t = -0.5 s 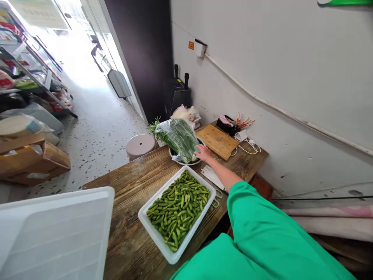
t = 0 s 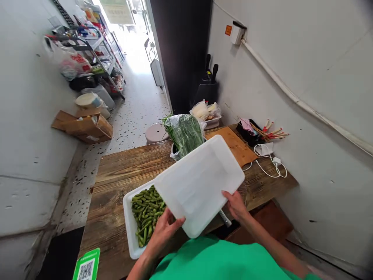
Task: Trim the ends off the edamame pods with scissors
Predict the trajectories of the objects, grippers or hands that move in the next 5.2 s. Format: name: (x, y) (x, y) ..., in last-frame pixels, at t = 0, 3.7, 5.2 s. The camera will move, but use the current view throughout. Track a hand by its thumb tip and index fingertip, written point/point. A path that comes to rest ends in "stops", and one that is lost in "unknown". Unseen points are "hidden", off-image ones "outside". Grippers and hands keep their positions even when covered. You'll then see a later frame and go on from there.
empty white plastic tray: (199, 185) hidden (204, 201)
steel cleaver: (225, 219) (225, 219) (238, 151)
right hand: (223, 191)/(223, 186) (234, 190)/(232, 181) (248, 166)/(247, 165)

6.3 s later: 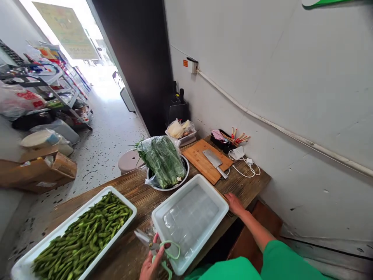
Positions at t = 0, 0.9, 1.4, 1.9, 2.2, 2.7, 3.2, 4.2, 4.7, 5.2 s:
white tray of edamame: (79, 237) (57, 272) (89, 259) outside (109, 274) stops
green-handled scissors: hidden (171, 249) (185, 247) (212, 279) (222, 279) outside outside outside outside outside
bunch of wooden skewers: (224, 199) (232, 218) stops
right hand: (227, 201)/(225, 197) (163, 260)/(161, 244) (179, 254)/(175, 238) outside/(201, 270) outside/(212, 268) outside/(205, 275) outside outside outside outside

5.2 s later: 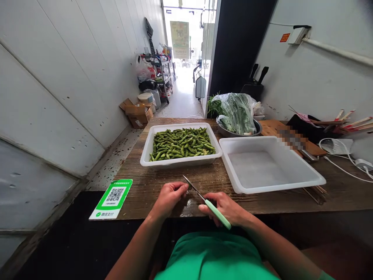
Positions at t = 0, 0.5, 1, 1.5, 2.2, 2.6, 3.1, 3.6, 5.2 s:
green-handled scissors: (207, 202) (209, 203) (209, 197) (211, 199) (212, 202) (218, 199) (219, 198) (213, 197) (217, 204)
green edamame pod: (186, 187) (183, 178) (191, 178) (192, 180) (193, 184) hidden hidden hidden hidden
green edamame pod: hidden hidden hidden hidden hidden hidden (182, 156) (188, 177) (177, 171)
left hand: (190, 185)/(188, 195) (182, 183)/(181, 180) (191, 178)/(188, 179) (192, 182)/(190, 184) (193, 184)/(190, 186) (177, 153)/(177, 149) (187, 152)/(183, 155) (197, 179)/(195, 179) (176, 169)/(175, 169)
right hand: (198, 209)/(205, 213) (203, 205)/(206, 216) (199, 202)/(207, 207) (202, 202)/(210, 210) (204, 207)/(211, 212) (214, 202)/(213, 208) (214, 199)/(212, 203) (206, 201)/(211, 207) (212, 209)/(215, 214)

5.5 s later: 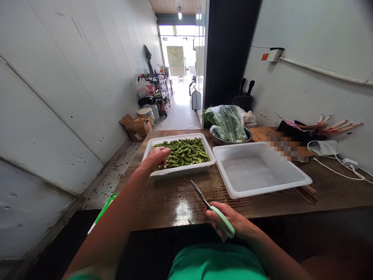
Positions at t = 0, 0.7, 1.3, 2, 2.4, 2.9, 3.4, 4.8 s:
green edamame pod: hidden (185, 179) (189, 187) (183, 183) (183, 185) (188, 189) (188, 189) hidden
left hand: (170, 156)/(170, 157) (189, 184)/(185, 188) (193, 192)/(189, 194) (189, 184)/(188, 186) (189, 184)/(185, 188) (192, 186)/(188, 192) (194, 187)/(190, 192) (193, 186)/(188, 189)
right hand: (208, 213)/(210, 218) (204, 205)/(209, 213) (201, 210)/(210, 214) (204, 206)/(209, 219) (200, 204)/(208, 216) (198, 207)/(204, 216) (199, 207)/(206, 219) (202, 203)/(210, 213)

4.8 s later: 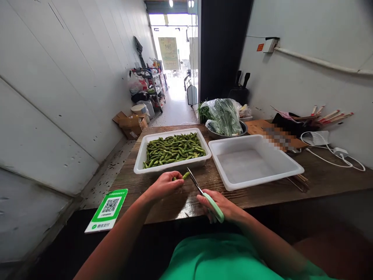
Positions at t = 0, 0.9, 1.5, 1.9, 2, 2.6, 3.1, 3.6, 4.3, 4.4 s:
green-handled scissors: (205, 194) (204, 200) (204, 200) (208, 206) (210, 205) (208, 196) (206, 197) stops
green edamame pod: (185, 177) (181, 182) (180, 182) (228, 155) hidden hidden hidden hidden hidden hidden
left hand: (188, 181)/(184, 184) (186, 179)/(182, 184) (187, 181)/(183, 185) (229, 160)/(230, 149) (224, 156)/(229, 146) (179, 153)/(178, 152) (183, 177)/(178, 178) (185, 180)/(181, 184) (186, 182)/(186, 177) (186, 182)/(186, 178)
right hand: (197, 197)/(205, 206) (197, 201)/(205, 213) (196, 202)/(204, 210) (197, 203)/(201, 211) (199, 201)/(203, 209) (202, 199)/(208, 206) (198, 199)/(206, 211) (197, 200)/(206, 211) (197, 206)/(205, 211) (198, 204)/(206, 211)

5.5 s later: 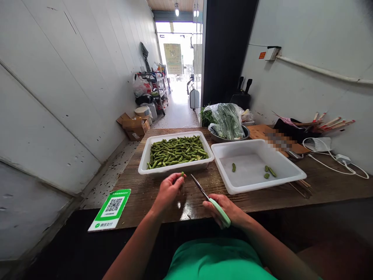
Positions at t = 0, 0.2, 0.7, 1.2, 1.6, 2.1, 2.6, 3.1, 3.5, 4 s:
green edamame pod: hidden hidden hidden (182, 177) (185, 179) (184, 181) (183, 182) (190, 183) (192, 185) (239, 166)
left hand: (185, 178)/(186, 177) (176, 158)/(177, 160) (184, 157)/(182, 157) (191, 177)/(188, 179) (193, 180)/(190, 183) (191, 181)/(190, 183) (186, 176)/(185, 178) (192, 182)/(187, 186) (194, 184)/(188, 189) (225, 156)/(231, 151)
right hand: (203, 205)/(212, 210) (205, 205)/(211, 210) (207, 202)/(212, 207) (203, 200)/(205, 207) (201, 202)/(209, 210) (201, 205)/(210, 211) (202, 197)/(200, 205) (201, 198)/(205, 209) (200, 201)/(204, 211) (208, 195)/(198, 205)

